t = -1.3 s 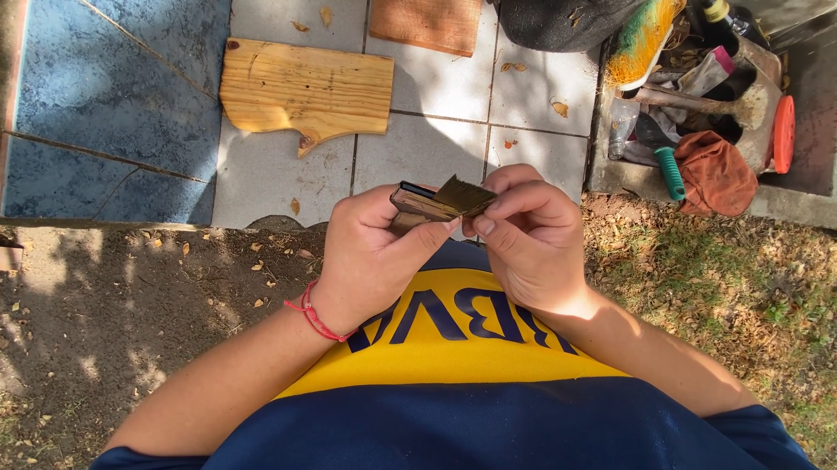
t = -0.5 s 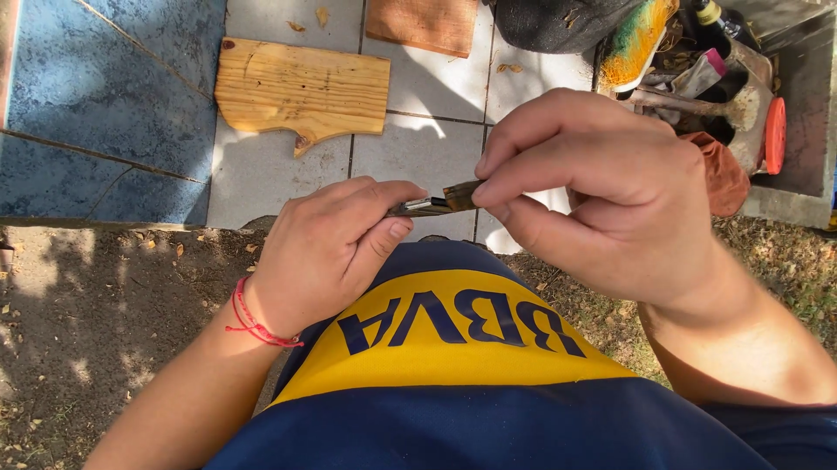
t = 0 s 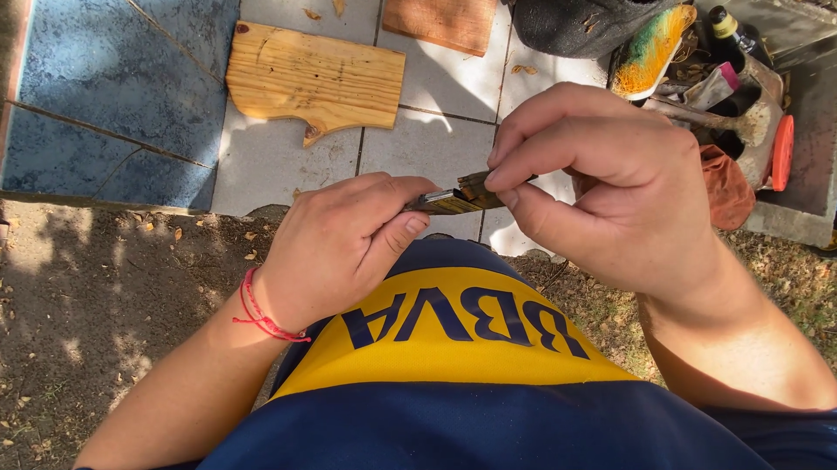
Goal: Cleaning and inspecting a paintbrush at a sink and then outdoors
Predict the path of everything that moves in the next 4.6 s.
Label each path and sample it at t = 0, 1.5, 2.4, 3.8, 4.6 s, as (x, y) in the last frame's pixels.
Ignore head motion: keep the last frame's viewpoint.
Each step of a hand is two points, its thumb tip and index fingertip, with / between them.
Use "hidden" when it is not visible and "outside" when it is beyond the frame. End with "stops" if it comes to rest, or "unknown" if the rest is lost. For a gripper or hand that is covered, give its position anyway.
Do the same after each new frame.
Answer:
small paintbrush with wooden handle: (445, 201) (462, 199) (469, 206) stops
left hand: (420, 215)/(435, 190) (431, 216)/(435, 202) (434, 220)/(422, 223) (436, 223)/(440, 209) (439, 218)/(435, 198)
right hand: (498, 177)/(491, 182) (507, 168)/(510, 165) (492, 186)/(489, 175) (492, 195)/(492, 179) (504, 196)/(498, 194)

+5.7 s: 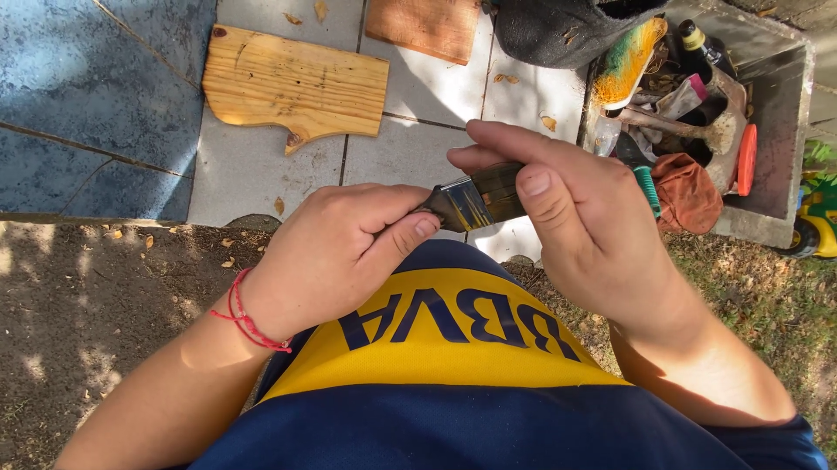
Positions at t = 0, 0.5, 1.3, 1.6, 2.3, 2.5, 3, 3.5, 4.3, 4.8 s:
small paintbrush with wooden handle: (466, 205) (467, 195) (467, 198) (468, 192) (474, 202) (474, 201) (471, 199) (468, 194) (458, 199) (457, 172)
left hand: (433, 218)/(412, 235) (435, 213)/(402, 235) (434, 213)/(416, 226) (436, 211)/(423, 216) (445, 219)/(414, 238) (445, 216)/(416, 235) (442, 215)/(415, 231) (440, 209)/(409, 226) (433, 214)/(409, 230) (433, 195)/(430, 224)
right hand: (524, 177)/(474, 125) (512, 174)/(515, 128) (513, 169)/(514, 171) (513, 162)/(516, 173) (524, 183)/(504, 123) (502, 202)/(490, 156) (498, 198)/(485, 142) (510, 178)/(482, 141) (479, 179)/(461, 162) (474, 184)/(511, 99)

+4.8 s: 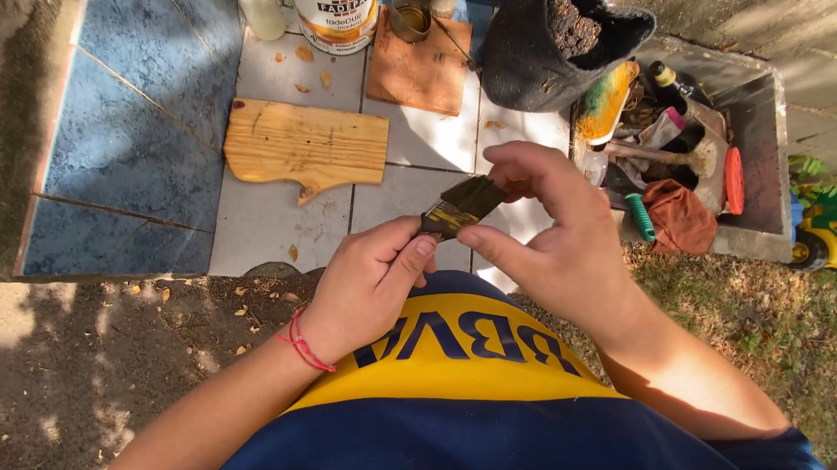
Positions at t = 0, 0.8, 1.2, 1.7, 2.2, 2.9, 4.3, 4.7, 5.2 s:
small paintbrush with wooden handle: (450, 219) (457, 223) (457, 229) (460, 230) (464, 230) (460, 232) (487, 255) (491, 260) (500, 267)
left hand: (430, 241)/(430, 267) (435, 247)/(434, 275) (440, 253)/(438, 279) (438, 251)/(435, 275) (443, 253)/(433, 278) (440, 253)/(431, 276) (448, 268)/(450, 226) (456, 282)/(451, 233) (460, 287)/(458, 240)
right hand: (465, 229)/(490, 156) (482, 191)/(490, 172) (483, 202)/(497, 185) (506, 204)/(507, 169) (508, 198)/(513, 193) (575, 193)/(533, 121) (522, 285)/(524, 277) (523, 300)/(526, 281) (534, 312)/(556, 271)

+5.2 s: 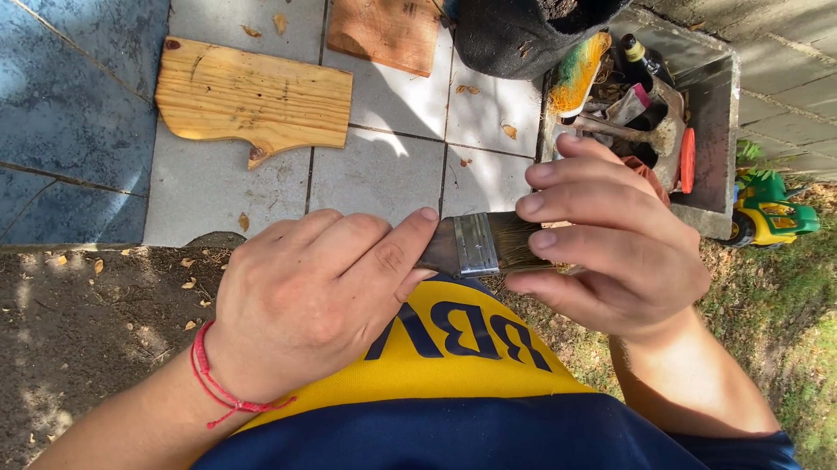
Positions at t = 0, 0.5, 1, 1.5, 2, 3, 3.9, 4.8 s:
small paintbrush with wooden handle: (472, 244) (471, 242) (469, 232) (474, 237) (468, 229) (472, 227) (470, 238) (484, 252)
left hand: (429, 266)/(428, 214) (425, 263)/(426, 208) (423, 260)/(424, 200) (429, 262)/(428, 208) (424, 251)/(424, 199) (420, 245)/(427, 198) (407, 250)/(428, 207) (444, 277)/(448, 239)
right hand: (507, 293)/(532, 249) (523, 314)/(536, 223) (518, 278)/(546, 217) (512, 268)/(513, 254) (557, 274)/(610, 187) (514, 254)/(520, 238) (522, 263)/(514, 250) (502, 288)/(516, 215)

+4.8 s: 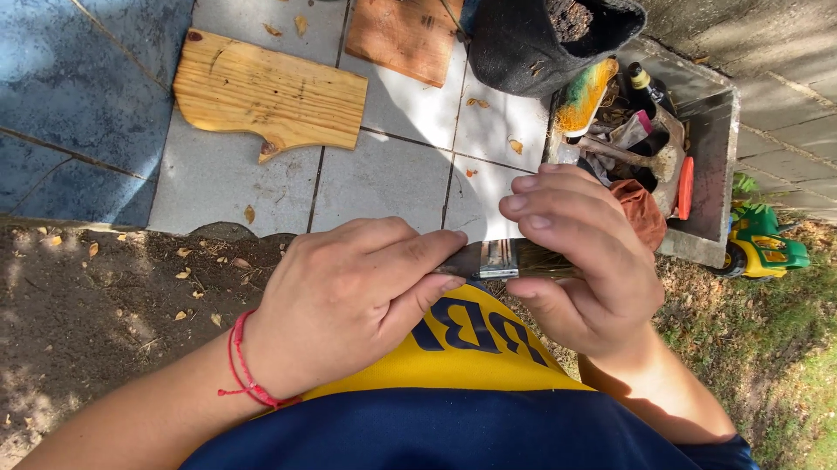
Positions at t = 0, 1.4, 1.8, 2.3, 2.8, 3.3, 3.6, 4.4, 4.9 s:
small paintbrush with wooden handle: (493, 258) (445, 210) (443, 250) (439, 272) (436, 289) (442, 282) (444, 266) (443, 241) (443, 225)
left hand: (453, 280)/(458, 243) (431, 201)/(443, 96) (421, 237)/(448, 207) (420, 252)/(429, 260) (415, 271)/(414, 289) (432, 258)/(440, 260) (430, 255)/(440, 241) (512, 236)/(449, 210) (368, 186)/(479, 62)
right hand: (508, 294)/(526, 225) (466, 202)/(407, 206) (455, 275)/(445, 292) (443, 277)/(475, 298) (443, 298)/(455, 298) (448, 290)/(447, 296) (453, 274)/(437, 280) (433, 255)/(447, 268) (445, 252)/(434, 200)

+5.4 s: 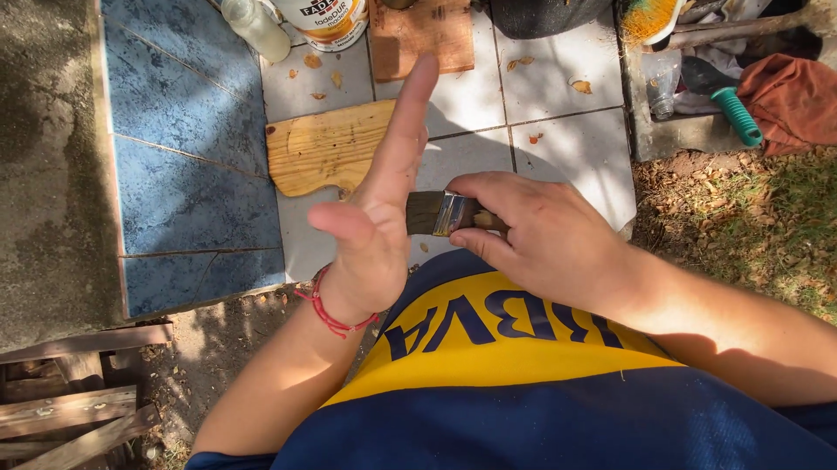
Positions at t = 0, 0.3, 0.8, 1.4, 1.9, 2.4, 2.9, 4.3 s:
small paintbrush with wooden handle: (452, 214) (468, 204) (464, 239) (466, 252) (456, 244) (436, 223) (504, 180) (514, 132)
left hand: (308, 223)/(409, 70) (411, 208)/(372, 118) (447, 232)/(441, 182) (456, 240)/(457, 195) (429, 217)/(452, 186) (413, 191)/(413, 155) (424, 205)/(424, 198) (421, 325)/(425, 320)
right hand: (457, 236)/(452, 186) (453, 227)/(459, 203) (467, 238)/(461, 162) (469, 243)/(463, 172) (458, 247)/(457, 125) (470, 251)/(453, 157) (507, 174)/(506, 173) (517, 131)/(512, 125)

